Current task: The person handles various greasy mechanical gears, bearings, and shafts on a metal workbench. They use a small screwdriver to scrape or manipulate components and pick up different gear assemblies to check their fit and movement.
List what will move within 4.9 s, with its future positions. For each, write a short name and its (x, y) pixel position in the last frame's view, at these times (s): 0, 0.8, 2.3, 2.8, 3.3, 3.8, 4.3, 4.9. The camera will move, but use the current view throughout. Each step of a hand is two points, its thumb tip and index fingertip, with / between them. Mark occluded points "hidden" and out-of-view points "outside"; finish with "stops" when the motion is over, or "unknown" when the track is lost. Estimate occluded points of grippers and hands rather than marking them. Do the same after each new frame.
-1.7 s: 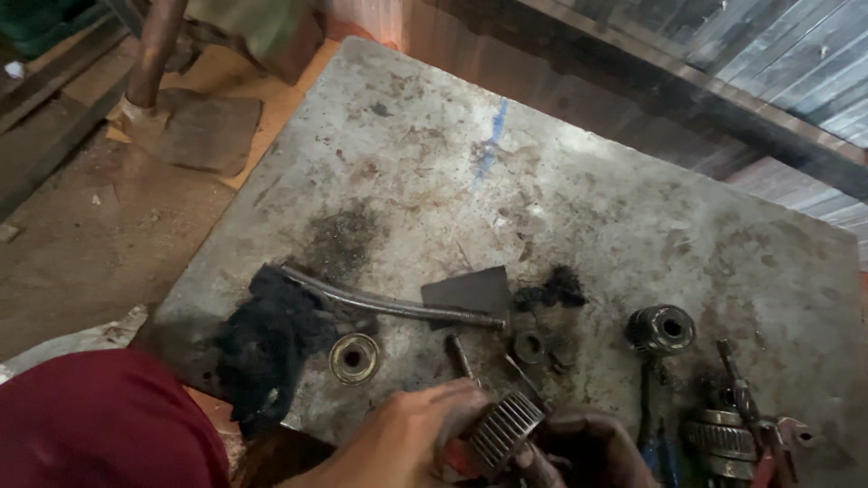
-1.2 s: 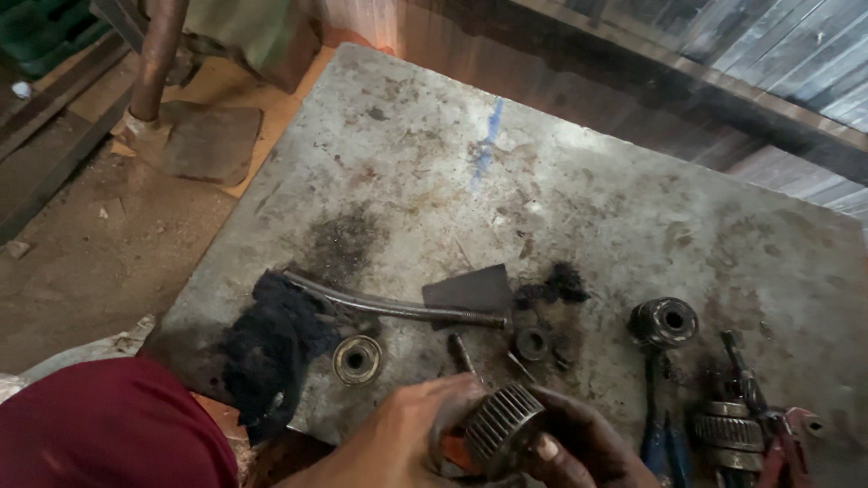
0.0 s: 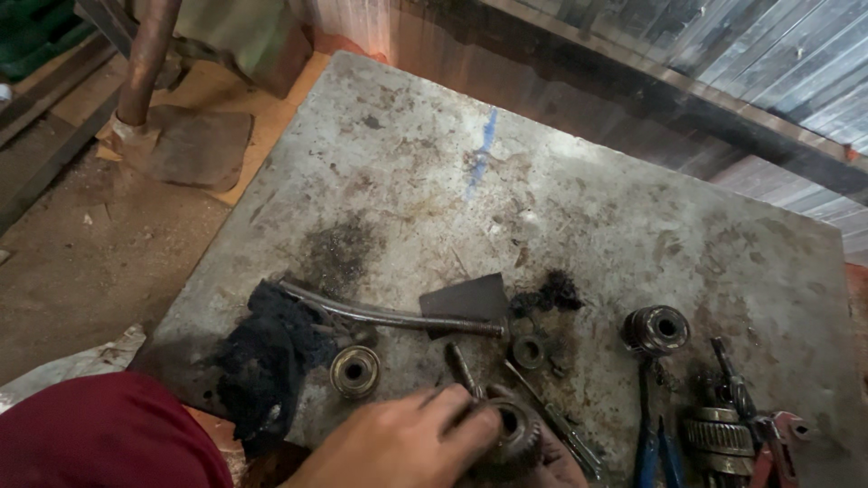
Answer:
toothed steel clutch gear: (505, 436) (501, 432) (490, 410) (486, 409) (494, 423) (504, 441) (514, 458) (507, 433)
left hand: (475, 469)/(485, 419) (469, 484)/(484, 408) (480, 474)/(491, 408) (489, 456)/(481, 409) (486, 473)/(482, 398) (483, 438)/(486, 390) (480, 430)/(492, 424) (503, 474)/(509, 414)
right hand: (528, 456)/(520, 415) (534, 439)/(535, 412) (542, 434)/(535, 407) (550, 438)/(545, 416) (553, 444)/(560, 415) (542, 455)/(569, 416) (534, 449)/(544, 412) (559, 431)/(557, 395)

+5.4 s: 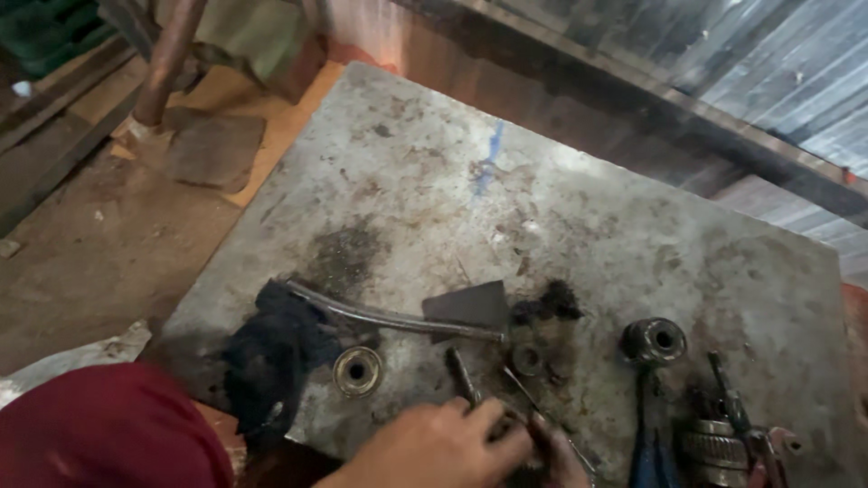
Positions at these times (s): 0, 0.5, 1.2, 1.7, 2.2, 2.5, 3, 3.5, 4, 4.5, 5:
toothed steel clutch gear: (510, 442) (545, 427) (499, 379) (482, 374) (475, 369) (476, 365) (493, 378) (494, 386) (503, 403) stops
small dark-handled screwdriver: (553, 430) (553, 430) (553, 430) (560, 440) (566, 451) (538, 438) (535, 449) (539, 452) (552, 475) (552, 475) outside
left hand: (488, 470)/(510, 432) (506, 464)/(526, 420) (487, 396)/(479, 362) (490, 410)/(483, 358) (470, 394)/(469, 355) (470, 392)/(469, 354) (487, 412)/(496, 363) (498, 422)/(492, 378) (501, 446)/(504, 387) (508, 454)/(516, 397) (501, 453)/(506, 407)
right hand: (550, 424)/(520, 417) (575, 393)/(534, 389) (550, 438)/(565, 402) (562, 448)/(582, 417) (573, 472)/(589, 441) (560, 473)/(570, 445) (565, 478)/(567, 457) (560, 481)/(568, 442) (578, 472)/(592, 436) (654, 458)/(677, 431) (701, 437)/(727, 417)

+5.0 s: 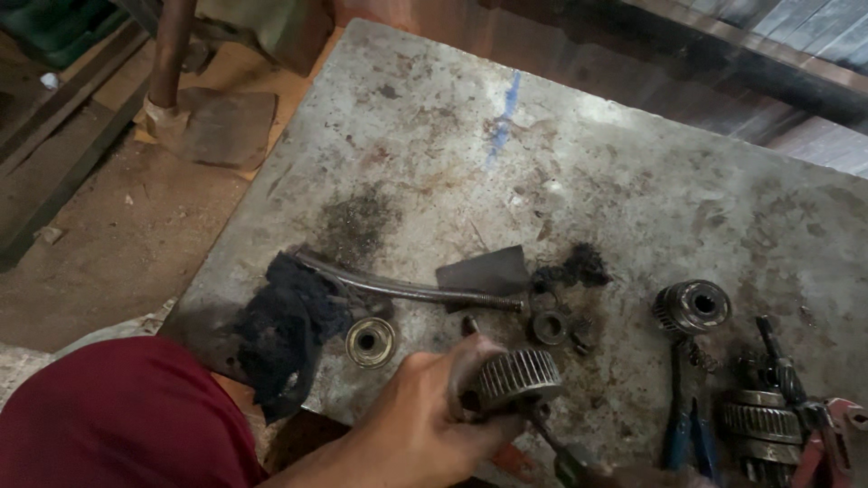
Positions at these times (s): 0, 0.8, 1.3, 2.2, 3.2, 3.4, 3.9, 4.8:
toothed steel clutch gear: (517, 380) (524, 395) (531, 399) (526, 391) (526, 397) (525, 393) (525, 390) (510, 380)
small dark-handled screwdriver: (570, 464) (586, 480) (588, 484) (603, 479) (595, 477) (609, 476) (617, 483) (613, 385)
left hand: (510, 427)/(516, 379) (521, 436)/(522, 386) (527, 441)/(530, 394) (526, 434)/(523, 390) (531, 440)/(524, 392) (530, 436)/(527, 395) (535, 437)/(528, 397) (525, 420)/(515, 380)
right hand: (742, 410)/(773, 388) (750, 405)/(780, 386) (754, 407)/(784, 388) (755, 404)/(786, 388) (756, 402)/(785, 387) (756, 402)/(785, 388) (755, 402)/(785, 389) (639, 416)/(661, 397)

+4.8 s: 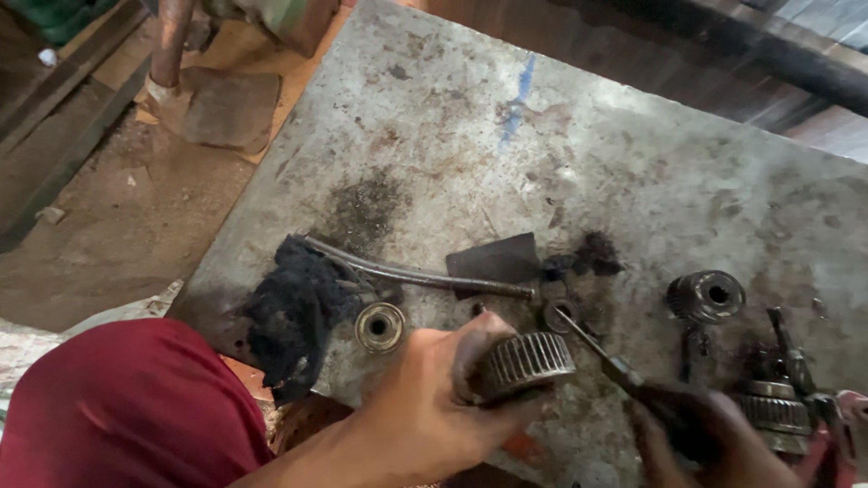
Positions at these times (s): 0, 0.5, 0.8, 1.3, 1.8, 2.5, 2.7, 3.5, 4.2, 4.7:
toothed steel clutch gear: (523, 367) (557, 404) (567, 415) (590, 432) (594, 432) (599, 432) (599, 431) (570, 382) (538, 361) (550, 375)
small dark-handled screwdriver: (625, 375) (582, 363) stops
left hand: (538, 407)/(529, 367) (545, 434)/(552, 376) (545, 455)/(549, 383) (576, 438)/(561, 391) (571, 448)/(580, 426) (586, 440)/(571, 409) (573, 435)/(569, 396) (535, 427)/(551, 364) (536, 399)/(536, 349) (545, 440)/(557, 374)
right hand: (646, 407)/(670, 389) (581, 427)/(594, 367) (579, 418)/(573, 365) (589, 422)/(585, 369) (613, 420)/(613, 372) (608, 428)/(604, 386) (616, 424)/(612, 388) (588, 392)/(563, 352) (578, 384)/(538, 353) (596, 398)/(584, 367)

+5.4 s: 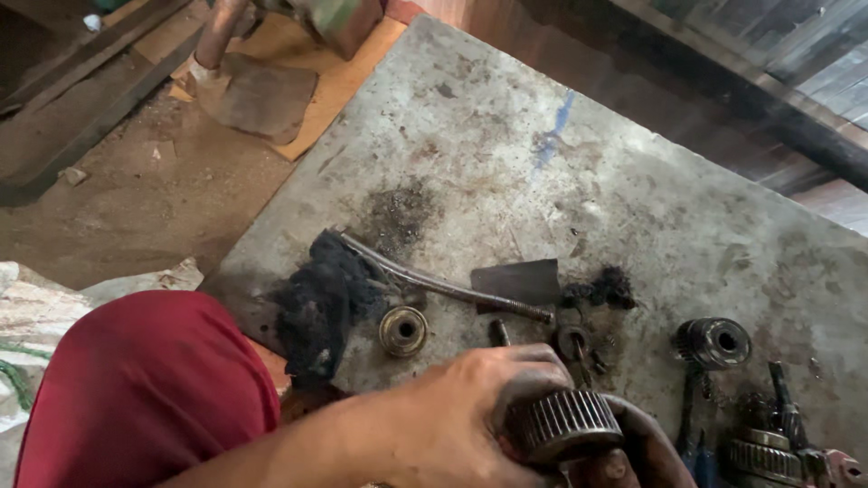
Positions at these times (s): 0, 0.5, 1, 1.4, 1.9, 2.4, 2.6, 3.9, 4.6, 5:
toothed steel clutch gear: (566, 427) (558, 411) (546, 398) (544, 397) (553, 402) (551, 402) (549, 402) (618, 441) (604, 440) (596, 440)
left hand: outside/(573, 415) (559, 464)/(568, 419) (562, 439)/(560, 405) (555, 437)/(555, 402) (556, 443)/(563, 407) (569, 433)/(550, 393) (569, 429)/(551, 390) (580, 434)/(586, 366) (541, 445)/(581, 391) (559, 430)/(577, 375)
right hand: (613, 442)/(603, 401) (625, 433)/(609, 399) (619, 436)/(617, 414) (634, 431)/(621, 402) (588, 447)/(602, 435) (581, 427)/(589, 422) (573, 425)/(584, 419) (602, 417)/(605, 382) (599, 412)/(595, 375) (593, 422)/(584, 384)

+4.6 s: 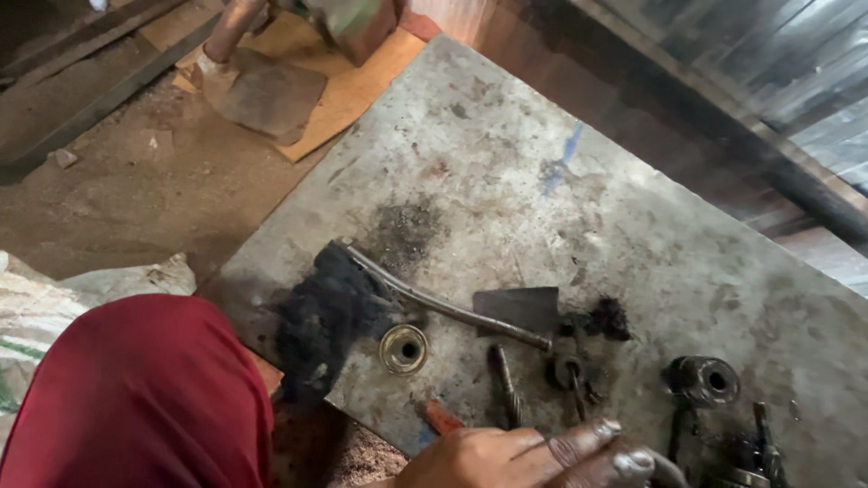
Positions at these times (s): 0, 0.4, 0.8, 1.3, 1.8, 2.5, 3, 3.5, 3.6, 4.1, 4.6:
toothed steel clutch gear: (606, 479) (599, 478) (606, 485) (583, 459) (566, 425) (565, 418) (589, 461) (564, 424) (569, 427) (584, 421) (582, 426)
left hand: (557, 485)/(599, 434) (576, 471)/(596, 418) (598, 485)/(626, 423) outside/(604, 386) (575, 478)/(591, 404) (579, 478)/(582, 423) outside/(587, 428) (585, 485)/(581, 423) (582, 485)/(582, 422) (582, 487)/(585, 418) outside/(575, 426)
right hand: (596, 447)/(592, 409) (590, 457)/(580, 416) (595, 468)/(588, 425) (590, 474)/(576, 427) (588, 458)/(568, 418) (596, 463)/(583, 422) (590, 465)/(596, 429) (594, 459)/(598, 425) (600, 461)/(599, 421) (617, 460)/(608, 426) (615, 457)/(617, 432)

